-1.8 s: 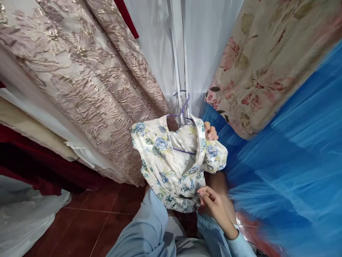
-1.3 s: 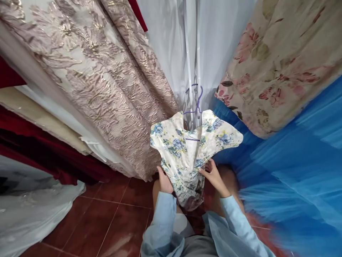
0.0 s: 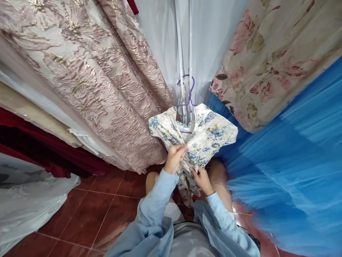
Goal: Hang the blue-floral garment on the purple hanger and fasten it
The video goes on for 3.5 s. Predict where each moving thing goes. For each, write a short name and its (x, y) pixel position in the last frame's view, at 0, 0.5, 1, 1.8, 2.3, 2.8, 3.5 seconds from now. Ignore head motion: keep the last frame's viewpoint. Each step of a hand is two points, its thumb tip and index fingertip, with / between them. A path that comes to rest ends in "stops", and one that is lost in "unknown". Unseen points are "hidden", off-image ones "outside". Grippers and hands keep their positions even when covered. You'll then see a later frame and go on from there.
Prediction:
white garment with blue flowers: (193, 146) (195, 139) (193, 144) (197, 139) (197, 143) (200, 144) (201, 175)
left hand: (190, 146)/(189, 152) (195, 103)/(194, 110) (194, 116)/(194, 122) (195, 161)/(193, 164) (165, 118)/(164, 111) (184, 141)/(181, 142) (206, 157)/(210, 152)
right hand: (190, 169)/(191, 173) (195, 167)/(195, 169) (197, 119)/(193, 114) (211, 106)/(209, 109) (221, 112)/(228, 118) (229, 118)/(232, 118) (208, 160)/(206, 159)

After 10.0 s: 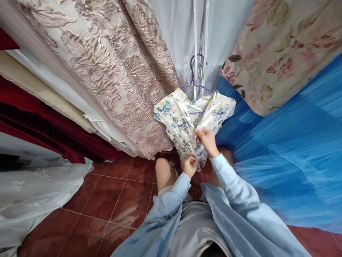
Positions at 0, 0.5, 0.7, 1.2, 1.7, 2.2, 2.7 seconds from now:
white garment with blue flowers: (192, 125) (194, 124) (197, 126) (191, 115) (199, 126) (205, 152) (216, 130)
left hand: (197, 160)/(195, 163) (191, 142)/(190, 141) (188, 110)/(188, 104) (163, 81)/(163, 81) unknown
right hand: (194, 130)/(196, 137) (196, 97)/(195, 102) (196, 97)/(196, 103) (192, 122)/(192, 127) (186, 135)/(188, 127) (214, 131)/(213, 135) (216, 100)/(218, 105)

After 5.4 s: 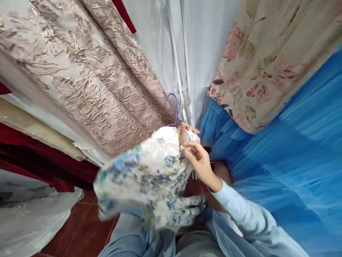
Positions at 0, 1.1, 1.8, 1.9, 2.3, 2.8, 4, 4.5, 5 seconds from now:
white garment with blue flowers: (152, 178) (184, 150) (197, 142) (198, 141) (197, 142) (192, 144) (204, 135) (207, 133) (211, 141)
purple wire hanger: (176, 127) (189, 120) stops
right hand: (184, 153)/(183, 151) (186, 169)/(188, 166) (193, 168)/(196, 175) (193, 169)/(195, 175) (193, 156)/(195, 162) (189, 124)/(189, 128) (192, 161)/(194, 156) (194, 161)/(192, 152) (213, 136)/(214, 127)

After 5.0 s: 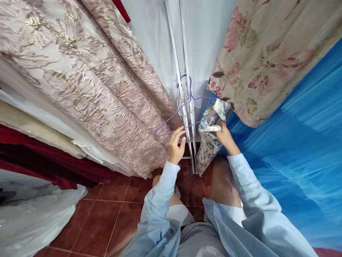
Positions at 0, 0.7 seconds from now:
white garment with blue flowers: (211, 136) (205, 163)
left hand: (184, 139)/(186, 133) (187, 159)/(186, 161)
right hand: (213, 131)/(214, 122) (218, 139)/(218, 139)

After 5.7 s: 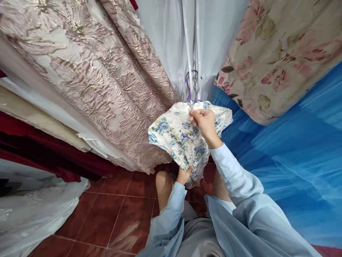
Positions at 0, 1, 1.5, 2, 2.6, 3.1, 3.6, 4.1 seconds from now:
white garment with blue flowers: (188, 139) (192, 128) (194, 134) (200, 157) (209, 161) (216, 141) (201, 138) (198, 132)
right hand: (191, 108)/(192, 118) (188, 129)/(190, 134) (186, 146)/(188, 142) (187, 156)/(186, 144) (216, 138)/(214, 143) (228, 101)/(228, 109) (212, 110)/(215, 118) (212, 109)/(215, 118)

